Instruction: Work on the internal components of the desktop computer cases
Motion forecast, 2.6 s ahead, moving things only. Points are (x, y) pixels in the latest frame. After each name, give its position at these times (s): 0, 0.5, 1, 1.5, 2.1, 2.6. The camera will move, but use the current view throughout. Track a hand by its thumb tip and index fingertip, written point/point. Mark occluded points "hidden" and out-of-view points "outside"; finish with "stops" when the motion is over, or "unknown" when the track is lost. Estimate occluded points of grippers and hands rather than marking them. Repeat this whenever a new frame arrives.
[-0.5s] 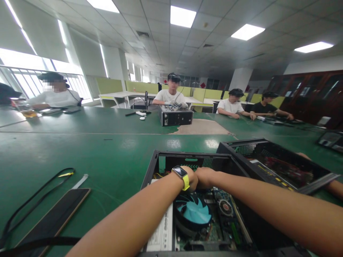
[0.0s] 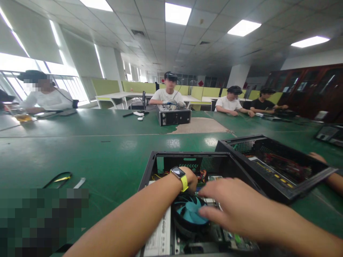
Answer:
black computer case with teal fan: (198, 207) (179, 152) (169, 125) stops
black computer case with black fan and yellow label: (276, 170) (276, 170) (276, 170) (261, 173) (213, 200) (202, 198)
left hand: (190, 198)/(189, 194) (195, 170)/(191, 171) (159, 138)/(162, 140) (184, 145)/(185, 147) (222, 140)/(219, 141) unknown

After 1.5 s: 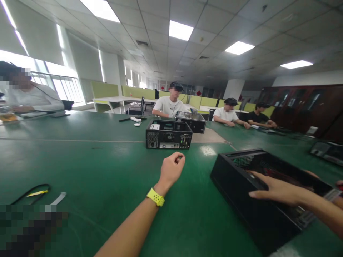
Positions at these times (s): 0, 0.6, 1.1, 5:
black computer case with black fan and yellow label: (271, 196) (208, 225) (175, 124) (175, 124)
left hand: (184, 158)/(185, 160) (227, 156)/(223, 156) unknown
right hand: (249, 187)/(247, 168) (197, 204)/(189, 205) (207, 205)/(204, 201) (195, 231)/(195, 241)

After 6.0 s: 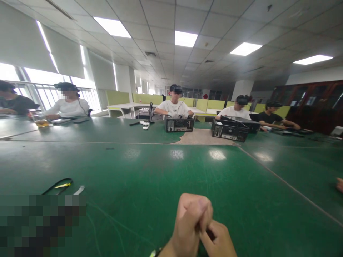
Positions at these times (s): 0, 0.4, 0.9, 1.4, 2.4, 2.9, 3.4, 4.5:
left hand: (203, 203)/(199, 234) (181, 234)/(168, 254) (182, 244)/(168, 251) (181, 247)/(169, 254) (181, 252)/(170, 256) (182, 252)/(171, 256) (182, 252)/(170, 256) (182, 256)/(172, 256)

